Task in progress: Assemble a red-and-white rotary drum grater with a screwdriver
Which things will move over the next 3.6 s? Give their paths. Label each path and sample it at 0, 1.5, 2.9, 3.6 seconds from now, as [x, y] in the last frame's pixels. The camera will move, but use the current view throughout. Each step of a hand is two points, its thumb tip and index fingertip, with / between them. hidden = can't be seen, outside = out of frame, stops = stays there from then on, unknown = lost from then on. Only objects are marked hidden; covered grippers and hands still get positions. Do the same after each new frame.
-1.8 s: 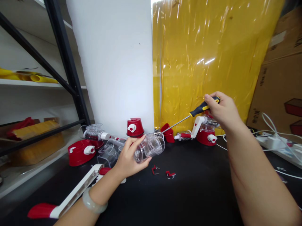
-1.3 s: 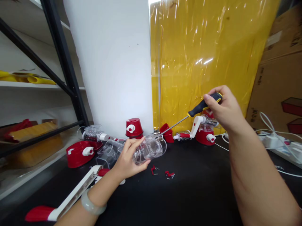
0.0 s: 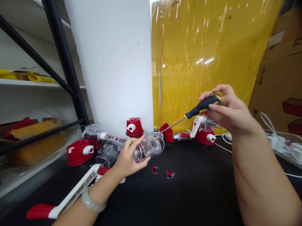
clear plastic grater housing: [148, 147] [147, 147] [148, 139] [147, 138]
left hand: [146, 156]/[145, 136] [146, 156]/[145, 136] [145, 146]/[159, 146] [145, 148]/[159, 150]
right hand: [206, 105]/[212, 94] [199, 101]/[203, 102] [205, 99]/[207, 105] [194, 103]/[196, 107]

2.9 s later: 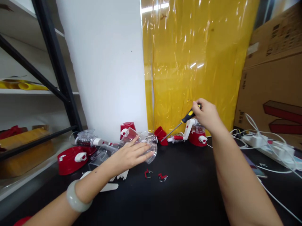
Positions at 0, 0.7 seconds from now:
black and yellow screwdriver: [183, 121] [177, 124]
right hand: [192, 105]/[194, 110] [182, 108]/[184, 113]

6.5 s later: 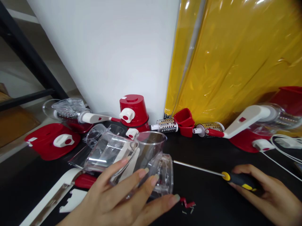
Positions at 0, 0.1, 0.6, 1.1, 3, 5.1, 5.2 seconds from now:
right hand: [231, 185]/[231, 174] [232, 188]/[231, 176] [239, 184]/[230, 171] [239, 184]/[231, 172] unknown

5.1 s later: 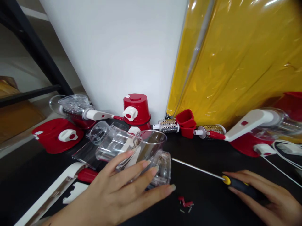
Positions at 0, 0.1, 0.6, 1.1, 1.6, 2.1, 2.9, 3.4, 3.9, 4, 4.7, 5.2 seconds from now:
black and yellow screwdriver: hidden [226, 180] [232, 172] [263, 159] [237, 188] [225, 189] [208, 198] [198, 204] stops
clear plastic grater housing: [135, 155] [137, 154] [148, 145] [153, 147] [151, 155] [142, 157] [155, 144] [149, 151] [139, 156] [139, 155] [153, 171] [151, 176]
left hand: [144, 186]/[166, 191] [147, 187]/[168, 191] [153, 188]/[179, 194] [163, 175]/[185, 176] [154, 180]/[183, 189] [148, 192]/[172, 192] [168, 183]/[176, 177] [157, 182]/[173, 177] [138, 179]/[163, 178] [137, 176]/[160, 176] [138, 178]/[133, 161] [137, 181]/[136, 165]

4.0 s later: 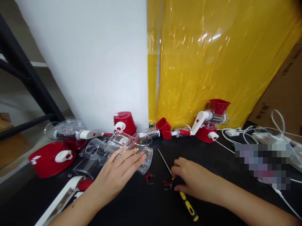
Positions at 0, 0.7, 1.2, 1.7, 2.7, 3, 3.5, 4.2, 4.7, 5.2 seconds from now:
black and yellow screwdriver: [174, 180] [174, 180] [174, 180] [174, 180] [174, 180] [174, 180] [174, 180] [174, 180] [181, 174] [180, 172]
clear plastic grater housing: [129, 151] [139, 157] [138, 160] [138, 161] [139, 163] [130, 148] [134, 146] [139, 148] [119, 148] [108, 151]
left hand: [129, 166]/[144, 160] [130, 167]/[126, 150] [130, 169]/[128, 152] [130, 168]/[132, 154] [129, 171]/[135, 160] [127, 168]/[139, 174] [133, 165]/[147, 167] [144, 164]/[136, 143] [128, 155]/[125, 149] [115, 155]/[115, 150]
right hand: [178, 188]/[175, 181] [168, 162]/[164, 163] [150, 152]/[146, 153] [154, 153]/[150, 155] [157, 156]/[156, 155] [164, 141]/[160, 139] [159, 148]/[151, 150] [154, 165]/[153, 145] [183, 178]/[188, 180] [182, 177]/[184, 176]

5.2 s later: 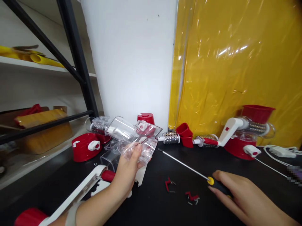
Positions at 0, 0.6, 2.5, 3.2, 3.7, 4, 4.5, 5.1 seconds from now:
black and yellow screwdriver: [210, 181] [210, 182] hidden [209, 177] [206, 179] [208, 178] [209, 178] [207, 176]
left hand: [141, 143]/[139, 142] [141, 146]/[140, 145] [141, 145]/[144, 145] [145, 151]/[138, 144] [145, 151]/[138, 145] [146, 152]/[139, 145] [144, 150]/[137, 144] [141, 149]/[136, 142]

